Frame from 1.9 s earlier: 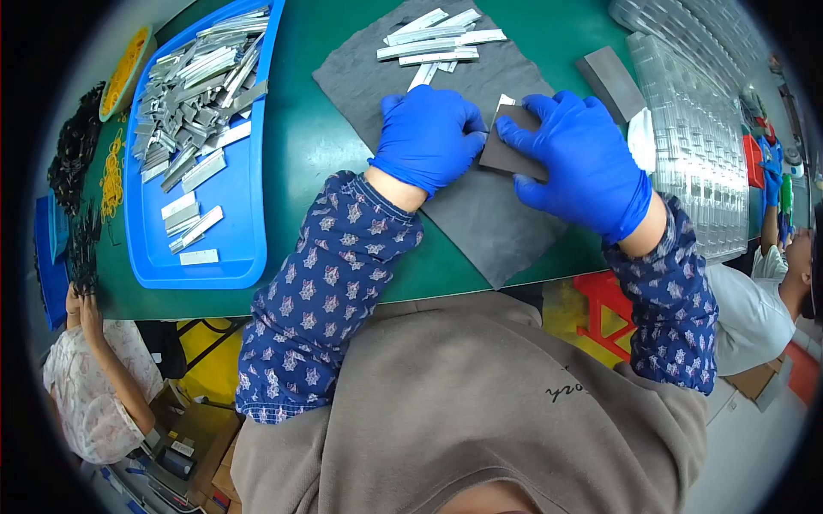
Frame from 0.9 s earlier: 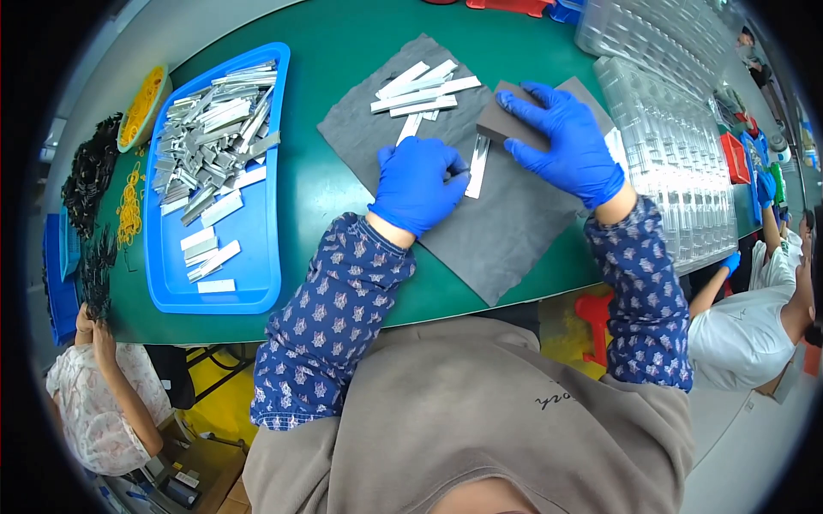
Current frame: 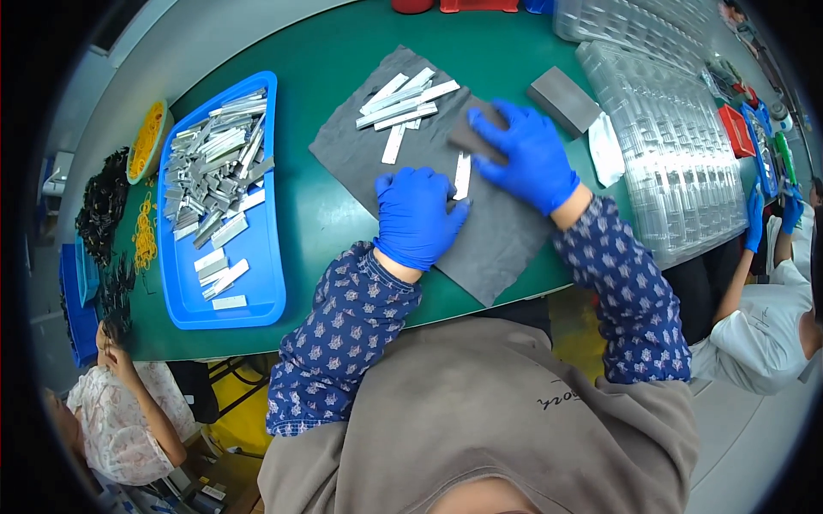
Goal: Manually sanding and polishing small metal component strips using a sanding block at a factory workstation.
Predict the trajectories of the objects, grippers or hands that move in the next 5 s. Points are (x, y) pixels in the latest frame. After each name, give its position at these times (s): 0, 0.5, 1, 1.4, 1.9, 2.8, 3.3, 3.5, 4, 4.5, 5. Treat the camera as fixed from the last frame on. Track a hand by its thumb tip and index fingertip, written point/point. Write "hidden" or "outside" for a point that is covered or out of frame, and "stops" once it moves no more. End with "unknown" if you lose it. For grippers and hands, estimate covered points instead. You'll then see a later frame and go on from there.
dark gray sanding block: (482, 128) (514, 102) (498, 116) (475, 126) (495, 125) (483, 138) (474, 156) (485, 130) (471, 154) (475, 151) (496, 133)
silver metal strip: (463, 176) (462, 172) (448, 167) (450, 171) (454, 169) (453, 172) (450, 181) (455, 170) (451, 182) (450, 179) (457, 173)
left hand: (464, 205)/(449, 198) (457, 162)/(483, 151) (449, 194)/(424, 185) (448, 199)/(428, 195) (449, 203)/(431, 194) (449, 198)/(434, 191) (449, 199)/(433, 191) (450, 198)/(433, 191) (451, 197)/(434, 190) (448, 196)/(431, 192) (435, 158)/(427, 160)
right hand: (479, 165)/(466, 121) (504, 118)/(512, 76) (493, 137)/(497, 89) (473, 152)/(463, 109) (496, 148)/(484, 105) (484, 160)/(469, 121) (477, 178)/(463, 139) (485, 155)/(473, 119) (478, 168)/(465, 135) (481, 166)/(463, 129) (499, 156)/(487, 113)

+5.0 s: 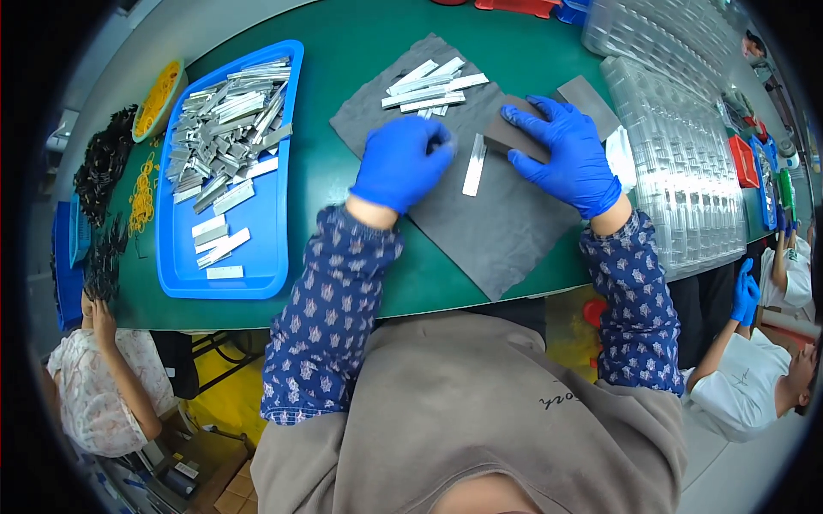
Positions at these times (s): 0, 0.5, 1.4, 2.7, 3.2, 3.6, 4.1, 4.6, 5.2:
dark gray sanding block: (517, 130) (492, 154) (478, 183) (525, 128) (524, 123) (516, 122) (479, 152) (509, 128) (490, 139)
silver metal strip: (475, 164) (468, 177) (480, 142) (470, 164) (472, 163) (468, 162) (458, 178) (470, 167) (464, 169)
left hand: (455, 146)/(445, 147) (466, 124)/(455, 115) (478, 127)/(460, 111) (466, 194)/(451, 183) (462, 193)/(447, 194) (458, 190)/(447, 184) (459, 189)/(447, 189) stops
right hand: (517, 152)/(510, 109) (497, 178)/(484, 134) (485, 209)/(468, 162) (523, 148)/(527, 102) (518, 144)/(526, 100) (508, 149)/(514, 102) (479, 178)/(470, 132) (508, 147)/(516, 101) (484, 173)/(480, 120)

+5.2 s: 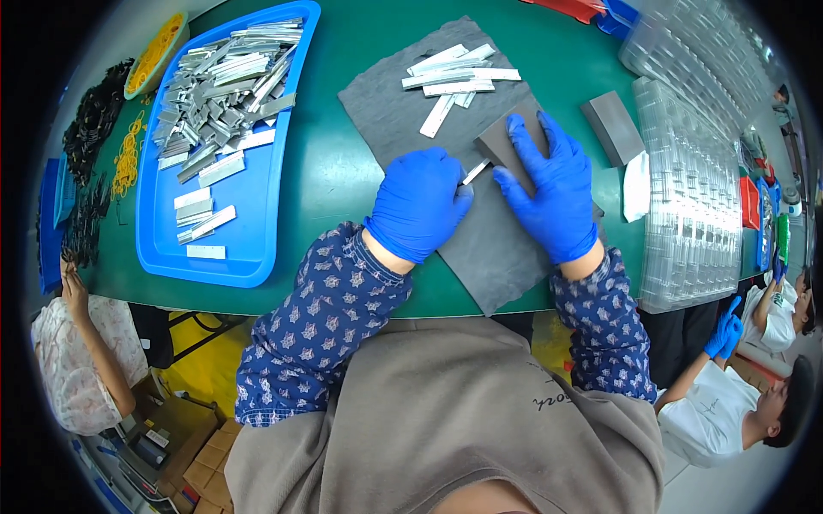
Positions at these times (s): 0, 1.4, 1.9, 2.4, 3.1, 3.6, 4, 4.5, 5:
dark gray sanding block: (514, 141) (557, 116) (551, 119) (493, 140) (534, 127) (528, 126) (532, 128) (540, 124) (541, 126)
silver metal strip: (480, 168) (490, 167) (468, 163) (467, 173) (473, 170) (472, 163) (469, 156) (466, 155) (467, 103)
left hand: (467, 189)/(453, 186) (478, 146)/(488, 137) (450, 182)/(434, 169) (458, 186)/(445, 180) (457, 184)/(439, 181) (457, 185)/(442, 175) (441, 181)/(440, 165) (440, 174)/(440, 158) (384, 158)/(382, 116)
right hand: (500, 176)/(508, 120) (545, 132)/(571, 89) (537, 139)/(561, 93) (487, 171)/(491, 113) (524, 150)/(541, 102) (514, 153)/(522, 102) (526, 148)/(543, 102) (531, 145)/(547, 99) (536, 143)/(553, 99)

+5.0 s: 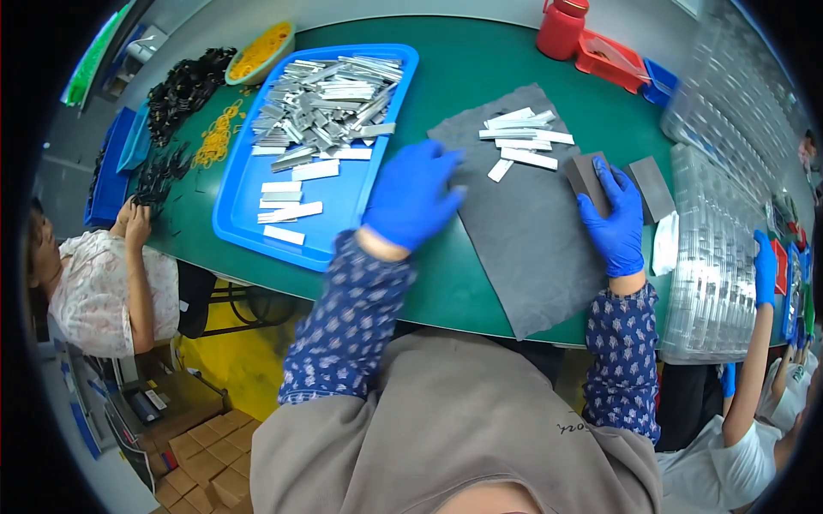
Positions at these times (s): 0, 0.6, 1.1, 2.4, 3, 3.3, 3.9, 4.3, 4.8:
silver metal strip: (297, 212) (302, 208) (548, 203) (541, 203) (545, 200) (558, 187) (539, 204) stops
left hand: (459, 191)/(462, 156) (297, 215)/(297, 201) (537, 211)/(532, 202) (519, 226)/(507, 226) (515, 223)/(506, 221) (536, 195)/(565, 194) (513, 219)/(503, 214) stops
right hand: (583, 199)/(600, 161) (589, 195)/(600, 158) (584, 193)/(603, 157) (565, 200)/(574, 156) (584, 187)/(606, 149) (583, 187)/(607, 149) (577, 192)/(602, 152) (574, 195)/(591, 154) (585, 192)/(605, 157)

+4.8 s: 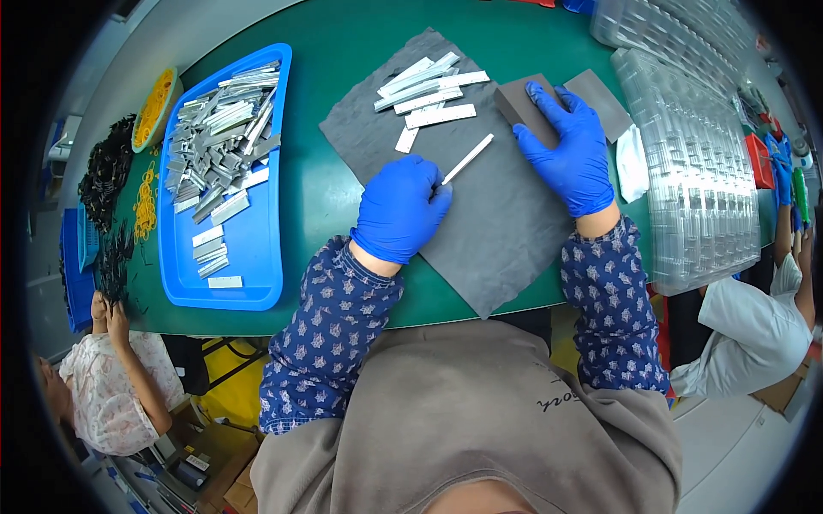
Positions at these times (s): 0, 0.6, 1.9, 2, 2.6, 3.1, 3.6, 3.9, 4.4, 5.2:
dark gray sanding block: (530, 112) (512, 118) (506, 123) (489, 134) (538, 121) (493, 169) (491, 181) (486, 209) (504, 152) (498, 166)
silver metal strip: (467, 159) (461, 161) (466, 163) (462, 164) (469, 169) (468, 176) (485, 146) (483, 159) (471, 167) (470, 168)
left hand: (447, 187)/(434, 190) (443, 194)/(426, 174) (454, 194)/(441, 185) (454, 194)/(439, 184) (456, 174)/(445, 172) (469, 131)/(453, 123) (473, 132)/(459, 123) (480, 135)/(465, 118) (455, 184)/(447, 180) unknown
right hand: (518, 132)/(530, 87) (511, 142)/(516, 95) (501, 147)/(500, 97) (488, 159)/(483, 109) (534, 147)/(540, 94) (494, 196)/(490, 141) (491, 213)/(480, 158) (497, 238)/(478, 185) (517, 177)/(494, 128) (509, 196)/(486, 147)

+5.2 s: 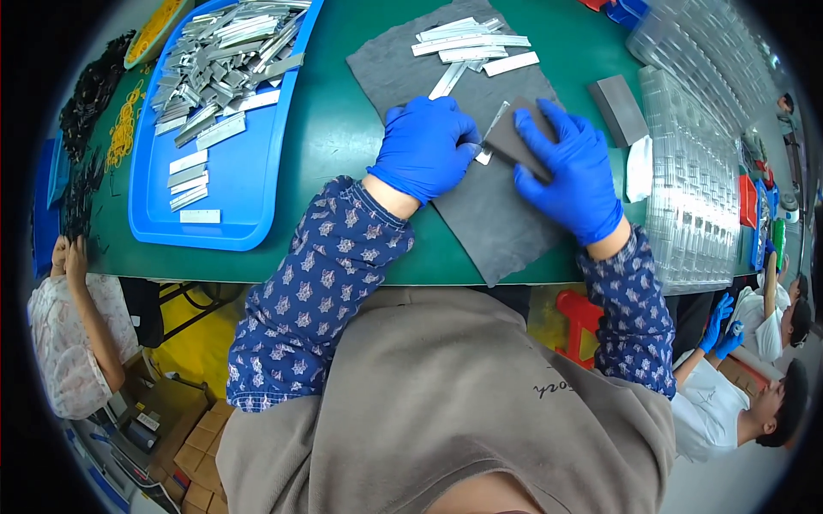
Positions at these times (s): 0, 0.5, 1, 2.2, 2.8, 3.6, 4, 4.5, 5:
dark gray sanding block: (521, 136) (522, 130) (524, 127) (521, 138) (510, 158) (505, 164) (509, 159) (524, 126) (528, 125)
silver metal strip: (490, 133) (489, 134) (505, 107) (485, 152) (484, 149) (483, 142) (481, 148) (485, 154) (487, 155)
right hand: (524, 168)/(515, 115) (528, 158)/(516, 109) (524, 165)/(514, 113) (528, 170)/(516, 117) (517, 193)/(502, 142) (520, 186)/(504, 135) (522, 184)/(504, 135) (533, 156)/(519, 107) (533, 150)/(522, 103)

